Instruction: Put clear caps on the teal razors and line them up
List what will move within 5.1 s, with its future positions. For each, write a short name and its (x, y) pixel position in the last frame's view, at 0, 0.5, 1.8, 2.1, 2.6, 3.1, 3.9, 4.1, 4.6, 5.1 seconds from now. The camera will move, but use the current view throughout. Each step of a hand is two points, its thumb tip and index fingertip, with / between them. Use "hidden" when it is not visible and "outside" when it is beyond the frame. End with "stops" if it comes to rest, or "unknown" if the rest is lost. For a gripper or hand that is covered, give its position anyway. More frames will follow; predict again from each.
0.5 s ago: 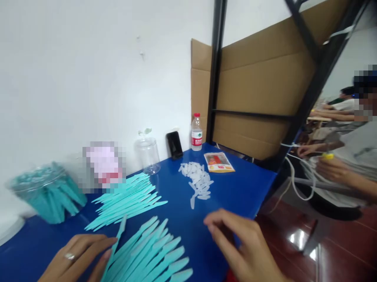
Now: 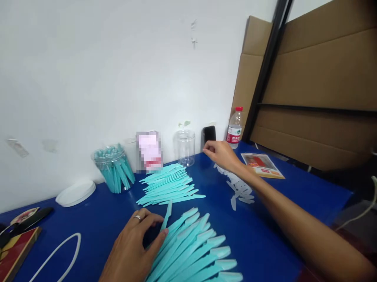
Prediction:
teal razor: (166, 219) (182, 220) (182, 231) (181, 231) (184, 222) (184, 222) hidden hidden hidden hidden
teal razor: (183, 199) (183, 199) (183, 199) (183, 199) (183, 199) (176, 201) (170, 204) (174, 212) (161, 201) (161, 200)
left hand: (164, 228)/(164, 223) (173, 244)/(176, 219) (147, 279)/outside (158, 258)/(154, 249) (177, 229)/(178, 207) (180, 229)/(181, 227) (149, 216)/(154, 198) (162, 223)/(164, 224) (153, 220)/(152, 231) (153, 219)/(150, 221)
right hand: (204, 150)/(204, 154) (204, 183)/(207, 184) (206, 218)/(200, 215) (206, 212)/(200, 214) (206, 194)/(206, 192) (199, 201)/(202, 199) (196, 200)/(195, 199) (189, 205)/(188, 203) (229, 175)/(226, 170) (218, 156)/(218, 152)

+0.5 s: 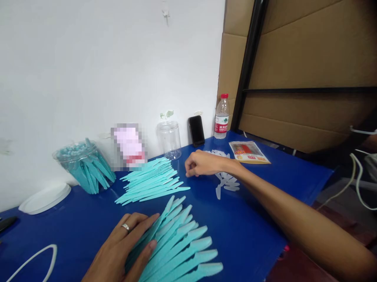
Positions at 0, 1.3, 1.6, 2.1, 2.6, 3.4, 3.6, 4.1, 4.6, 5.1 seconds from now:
teal razor: (163, 217) (160, 229) (158, 229) (161, 220) (161, 220) hidden hidden hidden hidden hidden
teal razor: (167, 193) (167, 193) (167, 193) (167, 193) (157, 198) (148, 202) (151, 210) (135, 199) (136, 198) (133, 202)
left hand: (151, 243)/(157, 216) outside (131, 261)/(128, 252) (155, 227)/(158, 204) (156, 228)/(161, 224) (119, 217)/(127, 197) (135, 223)/(141, 223) (121, 222)/(124, 233) (123, 221)/(124, 222) (120, 221)/(123, 221)
right hand: (188, 176)/(192, 177) (187, 212)/(182, 210) (187, 206)/(182, 209) (189, 187)/(190, 186) (183, 196)/(186, 193) (178, 195)/(177, 193) (166, 201)/(166, 199) (214, 166)/(212, 161) (205, 147)/(206, 144) (204, 154)/(205, 151)

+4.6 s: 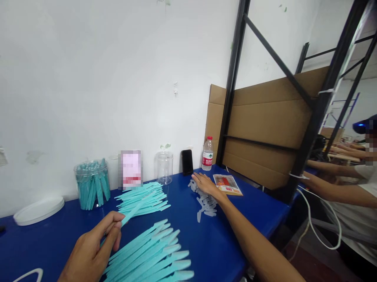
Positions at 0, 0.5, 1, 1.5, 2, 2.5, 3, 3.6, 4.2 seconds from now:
teal razor: (134, 210) (132, 212) (131, 216) (131, 222) (134, 219) (129, 219) (134, 215) (134, 212) (136, 224)
clear razor cap: hidden hidden hidden hidden hidden (177, 189) (161, 188) (154, 197) (150, 212)
pile of clear caps: (204, 199) (202, 199) (195, 204) (190, 205) (188, 205) stops
left hand: (124, 224)/(121, 230) (123, 223)/(122, 228) (124, 224)/(124, 231) (125, 226)/(128, 233) (129, 226)/(128, 231) (120, 223)/(124, 222) (119, 224)/(124, 221) (117, 223)/(124, 217) (123, 235)/(133, 225)
right hand: (193, 176)/(195, 173) (192, 181)/(193, 180) (196, 172)/(191, 174) (201, 191)/(204, 185) (194, 182)/(195, 179) (177, 192)/(180, 189) (161, 186)/(162, 190) (154, 197)/(156, 201) (146, 213)/(152, 215)

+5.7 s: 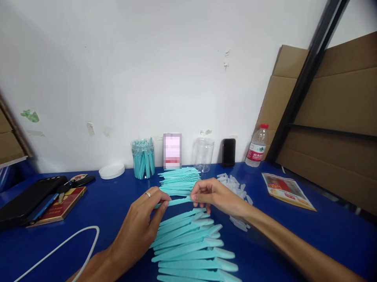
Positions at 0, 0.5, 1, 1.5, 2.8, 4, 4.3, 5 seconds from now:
teal razor: (180, 201) (183, 214) stops
clear razor cap: (195, 199) (200, 210) stops
left hand: (168, 202)/(170, 206) (172, 210)/(173, 221) (173, 212)/(183, 209) (184, 230)/(190, 204) (174, 210)/(179, 198) (169, 200)/(171, 205) (164, 195)/(164, 198) (163, 192)/(163, 187)
right hand: (190, 198)/(192, 203) (198, 205)/(196, 206) (208, 191)/(208, 193) (212, 185)/(214, 188) (198, 193)/(196, 186) (196, 187)/(192, 187) (195, 187)/(189, 175) (227, 151)/(218, 156)

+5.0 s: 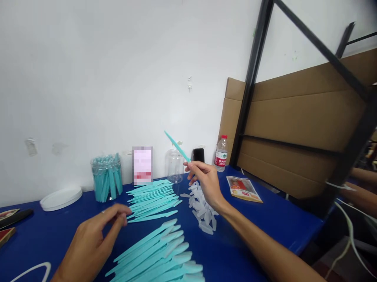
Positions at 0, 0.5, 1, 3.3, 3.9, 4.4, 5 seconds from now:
teal razor: (178, 148) (195, 141) (150, 206) (145, 212) (147, 212) (145, 216) (147, 212)
clear razor cap: hidden hidden hidden (181, 187) (165, 201) (159, 209) (166, 201)
left hand: (128, 215)/(129, 208) (131, 226)/(132, 221) (131, 218)/(130, 201) (133, 225)/(132, 223) (131, 224)/(131, 233) (133, 226)/(135, 233) (130, 224)/(132, 231)
right hand: (190, 163)/(183, 168) (197, 161)/(190, 161) (161, 211)/(163, 218) (182, 189)/(182, 189) (164, 205)/(163, 203) (156, 209)/(159, 210) (164, 199)/(169, 202)

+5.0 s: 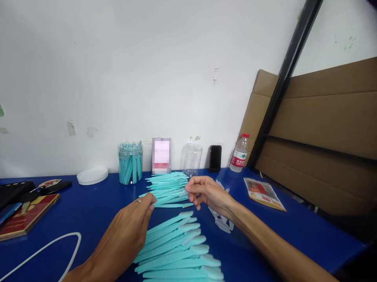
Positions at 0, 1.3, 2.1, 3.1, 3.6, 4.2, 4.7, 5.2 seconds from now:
teal razor: (170, 197) (170, 211) (172, 220) stops
teal razor: (173, 205) hidden (174, 206) (167, 197) (163, 205) stops
clear razor cap: (187, 190) (185, 207) (187, 214) stops
clear razor cap: hidden hidden hidden hidden (206, 186) (188, 189) (189, 187) (183, 193)
left hand: (154, 205)/(155, 212) (159, 212)/(160, 219) (159, 210)/(159, 217) (156, 210)/(158, 203) (162, 213)/(162, 208) (163, 209)/(160, 221) (162, 209)/(159, 221) (164, 210)/(159, 224)
right hand: (187, 188)/(190, 192) (181, 207)/(181, 209) (191, 199)/(188, 199) (199, 178)/(194, 177) (212, 187)/(207, 187) (189, 189)/(187, 185) (192, 183)/(192, 183) (187, 188)/(187, 191)

